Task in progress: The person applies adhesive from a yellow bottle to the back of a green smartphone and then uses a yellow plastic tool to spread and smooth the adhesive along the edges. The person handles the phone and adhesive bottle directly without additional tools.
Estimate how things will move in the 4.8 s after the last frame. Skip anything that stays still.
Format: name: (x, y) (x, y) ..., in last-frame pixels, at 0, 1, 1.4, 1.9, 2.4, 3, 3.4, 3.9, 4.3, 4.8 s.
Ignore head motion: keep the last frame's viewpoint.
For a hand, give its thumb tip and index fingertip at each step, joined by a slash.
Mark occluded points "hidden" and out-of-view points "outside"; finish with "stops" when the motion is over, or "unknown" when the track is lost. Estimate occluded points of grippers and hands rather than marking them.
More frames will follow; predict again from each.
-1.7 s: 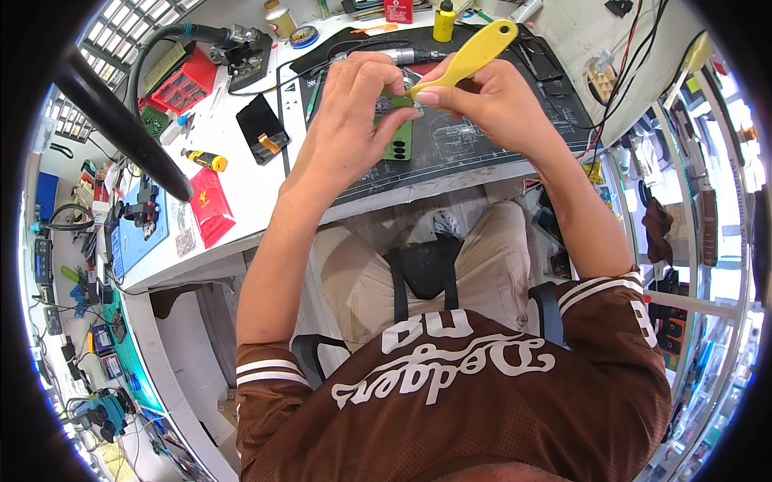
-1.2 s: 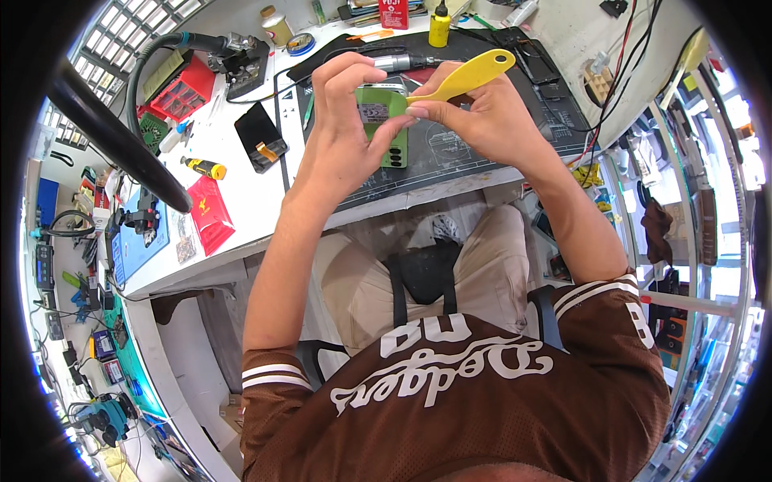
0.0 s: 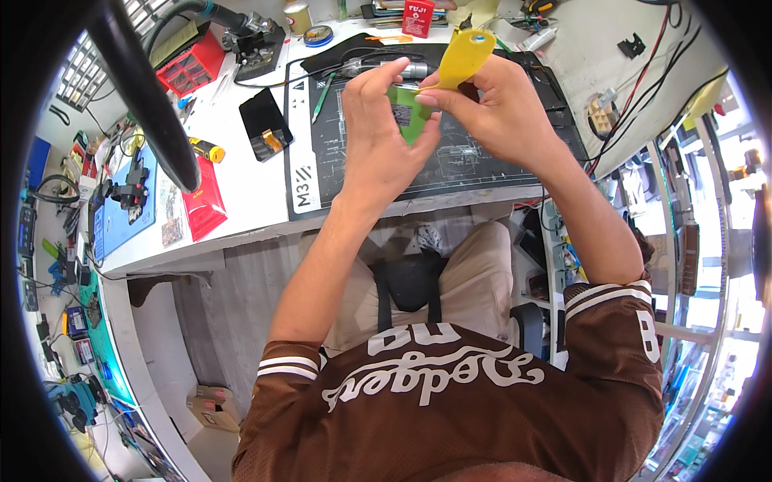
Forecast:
green smartphone: (410, 118) (413, 117) (406, 114) (409, 114) (413, 117) (412, 115) (415, 120) (404, 111) (404, 110) (406, 102)
yellow plastic scraper: (460, 63) (477, 67) (463, 44) (442, 46) (446, 38) (447, 39) (435, 58) (421, 31) (418, 56) (437, 20)
left hand: (434, 120)/(404, 62) (441, 124)/(414, 89) (438, 121)/(388, 61) (438, 120)/(393, 55) (441, 122)/(399, 60) (437, 118)/(397, 57) (442, 124)/(396, 61) (439, 121)/(368, 68) (434, 119)/(373, 62) (454, 107)/(385, 54)
right hand: (430, 97)/(428, 85) (433, 99)/(431, 93) (432, 88)/(430, 81) (423, 90)/(410, 78) (423, 85)/(421, 77) (419, 89)/(412, 76) (417, 99)/(405, 86) (404, 78)/(404, 68) (406, 91)/(393, 74) (409, 69)/(412, 70)

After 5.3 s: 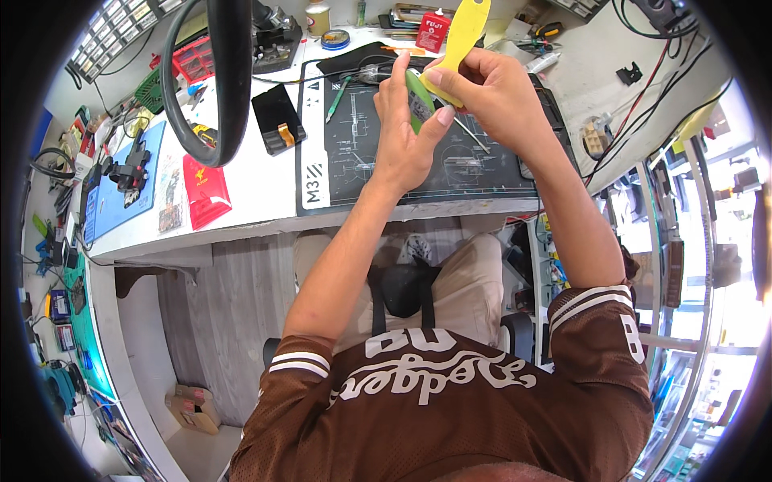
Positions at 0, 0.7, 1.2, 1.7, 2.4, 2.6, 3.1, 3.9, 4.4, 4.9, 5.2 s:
green smartphone: (419, 108) (434, 121) (447, 119) (456, 115) (452, 114) (454, 115) (452, 116) (450, 114) stops
yellow plastic scraper: (460, 42) (510, 77) (506, 68) (512, 68) (518, 72) (521, 70) (523, 75) (504, 70) (498, 76) (508, 56) (504, 54)
left hand: (460, 115)/(403, 56) (475, 134)/(429, 62) (482, 132)/(446, 61) (486, 137)/(457, 64) (488, 130)/(454, 61) (488, 131)/(454, 62) (487, 133)/(454, 63) (483, 130)/(448, 60) stops
right hand: (434, 76)/(438, 76) (481, 97)/(481, 96) (473, 91)/(477, 91) (478, 96)/(481, 93) (484, 88)/(485, 88) (486, 82)/(487, 84) (487, 87)/(487, 89) (466, 89)/(467, 77) (463, 93)/(461, 79) (470, 76)/(474, 77) (470, 76)/(472, 78)

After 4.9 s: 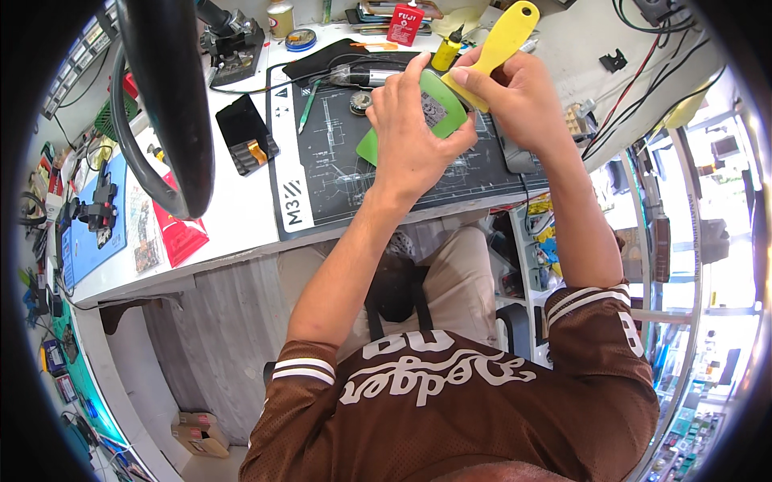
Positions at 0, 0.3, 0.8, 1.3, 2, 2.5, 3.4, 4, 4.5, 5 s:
green smartphone: (429, 111) (428, 111) (426, 111) (420, 113) (397, 119) (416, 124) (422, 216) (448, 201) (461, 200) (453, 187)
yellow plastic scraper: (496, 51) (492, 48) (467, 42) (472, 47) (474, 71) (456, 78) (453, 189) (484, 170) (501, 173) (484, 152)
left hand: (467, 121)/(427, 57) (468, 124)/(423, 58) (464, 126)/(418, 55) (463, 127)/(417, 69) (410, 132)/(385, 66) (409, 112)/(417, 77) (405, 278)/(440, 251) (430, 260)/(455, 235) (444, 250)/(455, 234) (438, 242)/(454, 223)
right hand: (456, 74)/(458, 74) (456, 74)/(456, 75) (434, 78)/(436, 70) (440, 84)/(439, 75) (446, 76)/(434, 95) (429, 75)/(411, 96) (462, 192)/(405, 197) (490, 185)/(427, 179) (505, 184)/(439, 181) (486, 169)/(426, 167)

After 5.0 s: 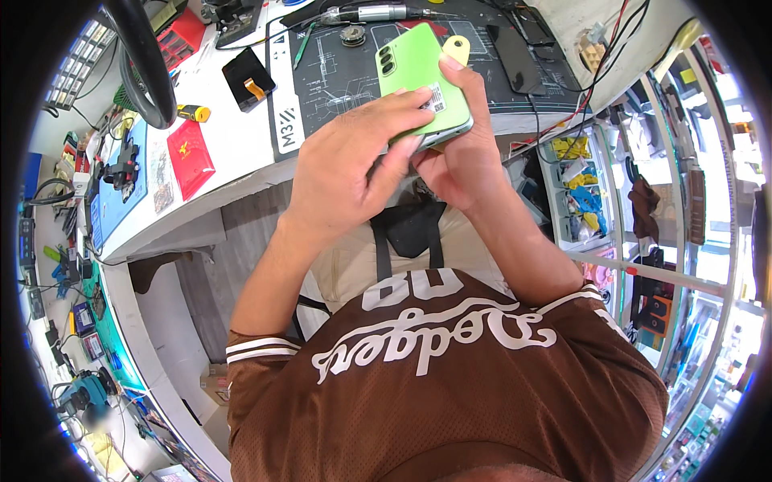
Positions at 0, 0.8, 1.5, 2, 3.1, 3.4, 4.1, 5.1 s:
green smartphone: (422, 84) (423, 72) (427, 75) (434, 62) (485, 89) (492, 86) (484, 81) (326, 139)
yellow plastic scraper: (456, 52) (456, 45) (467, 44) (486, 43) (544, 80) (555, 77) (539, 54) (438, 75)
left hand: (410, 139)/(423, 117) (425, 121)/(440, 98) (411, 120)/(422, 101) (445, 146)/(439, 82) (488, 154)/(485, 125) (477, 152)/(479, 128) (462, 207)/(451, 107) (221, 114)/(303, 59)
right hand: (457, 64)/(403, 75) (457, 52)/(407, 68) (467, 58)/(405, 62) (472, 60)/(413, 65) (568, 148)/(451, 83) (567, 164)/(454, 89) (530, 129)/(442, 79) (439, 79)/(399, 115)

